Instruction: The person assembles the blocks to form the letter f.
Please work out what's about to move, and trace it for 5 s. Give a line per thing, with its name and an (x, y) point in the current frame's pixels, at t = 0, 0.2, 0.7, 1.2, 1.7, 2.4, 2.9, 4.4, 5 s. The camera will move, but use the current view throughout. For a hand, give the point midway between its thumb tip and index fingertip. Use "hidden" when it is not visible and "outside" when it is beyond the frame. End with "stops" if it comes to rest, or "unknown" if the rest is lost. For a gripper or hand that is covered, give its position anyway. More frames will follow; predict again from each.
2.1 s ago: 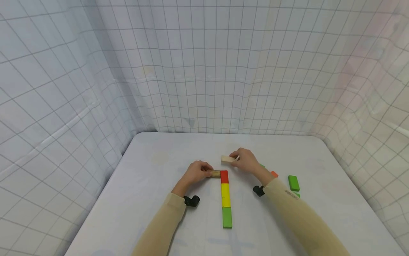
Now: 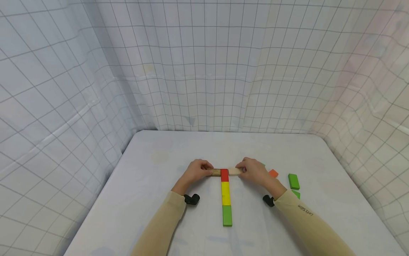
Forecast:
right hand: (230, 172) (230, 172) (230, 172) (230, 172) (233, 168) (248, 163) (263, 169) (260, 173) (257, 169)

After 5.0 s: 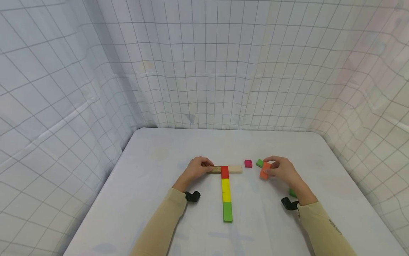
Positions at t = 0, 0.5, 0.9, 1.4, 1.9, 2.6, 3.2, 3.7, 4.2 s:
orange block: (265, 171) (263, 165) (258, 160) (249, 156) (241, 154) (231, 155) (225, 157) (224, 159) (224, 160)
right hand: (257, 166) (255, 160) (249, 156) (241, 152) (234, 150) (223, 152) (216, 153) (216, 156) (215, 157)

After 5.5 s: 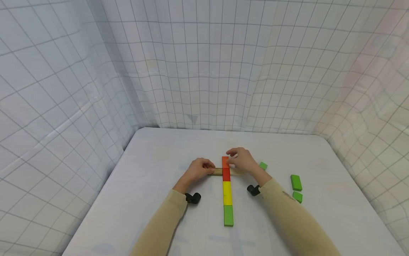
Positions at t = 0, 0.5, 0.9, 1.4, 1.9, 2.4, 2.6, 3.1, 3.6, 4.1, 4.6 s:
right hand: (220, 158) (228, 158) (234, 159) (247, 164) (260, 172) (270, 178) (273, 180) (280, 183) (282, 190) (287, 187) (286, 184)

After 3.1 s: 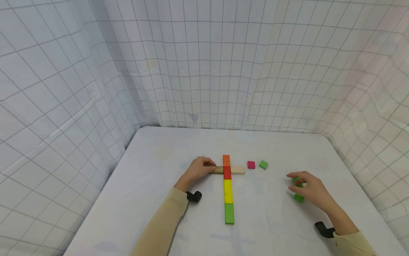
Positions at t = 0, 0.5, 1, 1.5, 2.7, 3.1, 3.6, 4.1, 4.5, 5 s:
long green block: (297, 181) (297, 181) (296, 180) (295, 180) (294, 176) (293, 175) (287, 171) (280, 164) (274, 159) (266, 153)
right hand: (280, 181) (283, 188) (288, 185) (287, 183) (287, 177) (285, 176) (279, 171) (272, 165) (267, 160) (259, 154)

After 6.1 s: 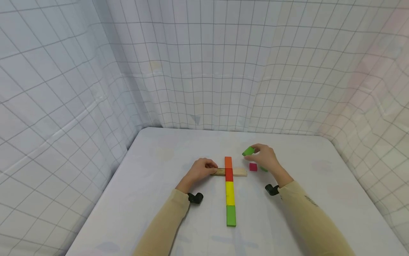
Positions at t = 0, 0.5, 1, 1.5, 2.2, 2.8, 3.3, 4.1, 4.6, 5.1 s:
long green block: (249, 151) (241, 151) (237, 149) (234, 149) (231, 150) stops
right hand: (242, 152) (234, 152) (229, 150) (227, 149) (225, 149) (225, 150) (225, 150) (226, 150) (230, 149) (235, 150)

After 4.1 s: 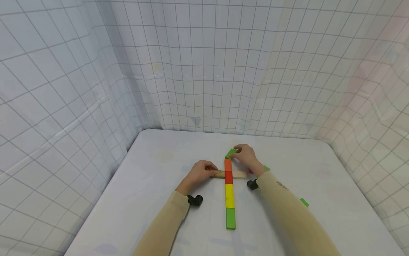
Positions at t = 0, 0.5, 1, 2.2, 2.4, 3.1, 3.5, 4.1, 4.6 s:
right hand: (225, 152) (230, 151) (235, 152) (245, 165) (245, 166) (246, 169) stops

